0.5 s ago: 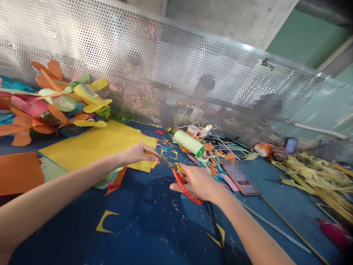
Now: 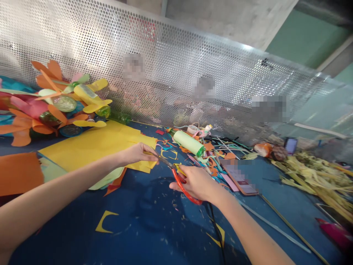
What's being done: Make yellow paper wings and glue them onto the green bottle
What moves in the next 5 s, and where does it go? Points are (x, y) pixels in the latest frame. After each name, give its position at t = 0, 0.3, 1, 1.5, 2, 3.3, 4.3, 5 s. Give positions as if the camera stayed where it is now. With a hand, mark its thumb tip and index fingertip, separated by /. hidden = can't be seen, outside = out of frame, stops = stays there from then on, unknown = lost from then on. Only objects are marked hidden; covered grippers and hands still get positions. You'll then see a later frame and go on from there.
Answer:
red-handled scissors: (179, 177) (179, 178) (170, 153) (172, 145) stops
green bottle wrapped in pale green paper: (188, 143) (188, 143) (188, 143) (188, 143) (188, 143) (188, 143) (191, 141) (161, 127)
yellow paper wing: (152, 163) (150, 164) (156, 162) (155, 159) (158, 171) (157, 172) (160, 176) (163, 176)
left hand: (159, 160)/(160, 163) (158, 161)/(159, 165) (160, 156)/(160, 157) (158, 153)/(158, 153) (163, 160)/(163, 159) (159, 162)/(160, 161) (179, 142)/(187, 131) (154, 122)/(160, 137)
right hand: (171, 186)/(183, 180) (169, 185)/(184, 182) (171, 151)/(176, 151) (163, 160)/(165, 156) (168, 162)/(167, 161) (166, 162)/(165, 161) (165, 164)/(164, 165) (168, 162)/(165, 162)

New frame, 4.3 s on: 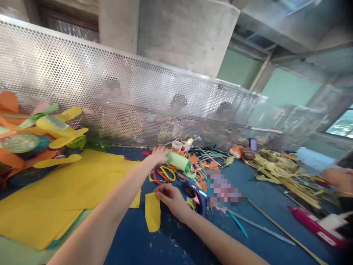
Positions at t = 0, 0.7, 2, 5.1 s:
green bottle wrapped in pale green paper: (178, 160) (148, 158) (149, 169) (161, 179)
yellow paper wing: (153, 211) (155, 211) (161, 212) (161, 212)
left hand: (167, 162)/(173, 150) (139, 150)/(147, 164) (141, 168)/(146, 182) (150, 190)/(150, 173)
right hand: (156, 193)/(155, 195) (159, 191)/(156, 191) (194, 203)/(209, 218) unknown

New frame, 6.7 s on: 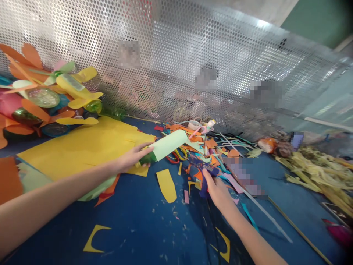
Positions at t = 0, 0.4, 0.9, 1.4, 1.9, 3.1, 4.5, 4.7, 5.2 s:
green bottle wrapped in pale green paper: (167, 146) (167, 145) (167, 145) (171, 151) (170, 152) (172, 152) (163, 136) (162, 141) (162, 142)
yellow paper wing: (167, 185) (167, 185) (165, 186) (164, 181) (172, 181) (171, 177) (180, 148) (185, 153) (184, 143)
left hand: (154, 147)/(157, 145) (154, 146)/(157, 151) (154, 148)/(156, 154) (157, 156)/(160, 151) (157, 155)/(160, 150) (157, 166)/(159, 149) (153, 146)/(156, 141) (157, 153)/(158, 146) (149, 139)/(154, 136)
right hand: (204, 171)/(199, 182) (194, 178)/(200, 189) (170, 172)/(169, 171) (170, 170)/(167, 166) (169, 167)/(166, 167) (168, 162)/(168, 165) (176, 157)/(166, 152) (163, 171)/(165, 150) (173, 159)/(169, 150)

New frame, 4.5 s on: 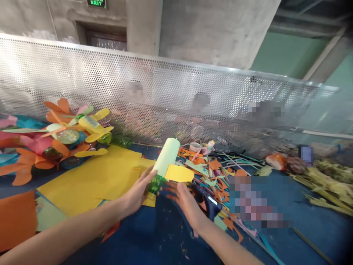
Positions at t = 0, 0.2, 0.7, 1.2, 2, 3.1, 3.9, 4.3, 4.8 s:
green bottle wrapped in pale green paper: (165, 162) (164, 167) (164, 168) (164, 169) (168, 164) (153, 174) (153, 183) (153, 183) (160, 187)
yellow paper wing: (180, 174) (184, 179) (181, 169) (174, 164) (181, 160) (176, 167) (170, 170) (170, 170) (167, 167)
yellow paper wing: hidden (132, 179) hidden hidden (143, 166) (166, 199) (171, 203) (173, 209) (181, 242)
left hand: (156, 172)/(159, 167) (160, 179)/(161, 172) (153, 166)/(157, 163) (148, 160)/(148, 154) (137, 160)/(135, 159) (166, 183)/(168, 181) (168, 186)/(170, 185) (168, 189)/(172, 189) (157, 202)/(160, 182)
right hand: (178, 183)/(168, 178) (166, 197)/(167, 175) (175, 185)/(172, 175) (183, 178)/(177, 172) (185, 171)/(184, 168) (180, 190)/(180, 183) (180, 180)/(176, 178) (174, 189)/(170, 185) (182, 211)/(179, 208)

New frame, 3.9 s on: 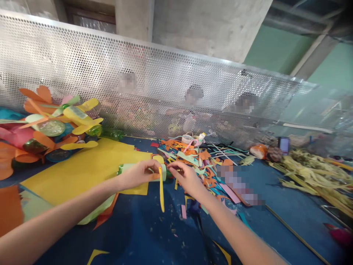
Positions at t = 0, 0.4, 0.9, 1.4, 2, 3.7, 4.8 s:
green bottle wrapped in pale green paper: (145, 172) (145, 172) (152, 177) (153, 171) (150, 171) (150, 175) (150, 175)
yellow paper wing: (158, 160) (158, 160) (157, 157) (156, 159) (155, 153) hidden hidden
yellow paper wing: (162, 190) (163, 195) (170, 223) (169, 230) stops
dark blue glue gun: (194, 208) (194, 208) (194, 208) (196, 189) (195, 188) (185, 195) hidden
left hand: (159, 175)/(161, 174) (159, 178)/(162, 178) (149, 189)/(151, 171) (150, 180)/(151, 166) (152, 177)/(150, 162) (156, 176)/(155, 163) (154, 184)/(155, 162)
right hand: (171, 169)/(167, 168) (164, 177)/(161, 174) (171, 196)/(169, 194) (193, 199)/(205, 212) (192, 196)/(201, 208) (178, 201)/(177, 209) unknown

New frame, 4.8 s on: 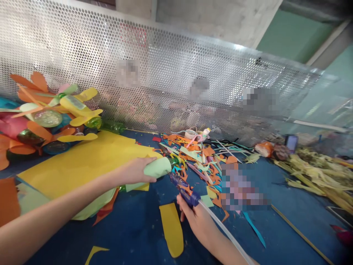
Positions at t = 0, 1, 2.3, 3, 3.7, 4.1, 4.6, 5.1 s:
green bottle wrapped in pale green paper: (152, 171) (152, 171) (150, 170) (155, 169) (165, 174) (166, 175) (167, 179) (168, 176)
yellow paper wing: (172, 229) (172, 229) (172, 229) (182, 199) (185, 199) (185, 200) (184, 202) (182, 193)
dark blue glue gun: hidden (191, 192) (200, 177) (203, 177) stops
left hand: (157, 180)/(158, 157) (156, 180)/(158, 157) (154, 177)/(154, 156) (157, 181)/(159, 155) (164, 188)/(166, 161) (165, 191)/(168, 162) (164, 192)/(168, 165) (165, 189)/(171, 161)

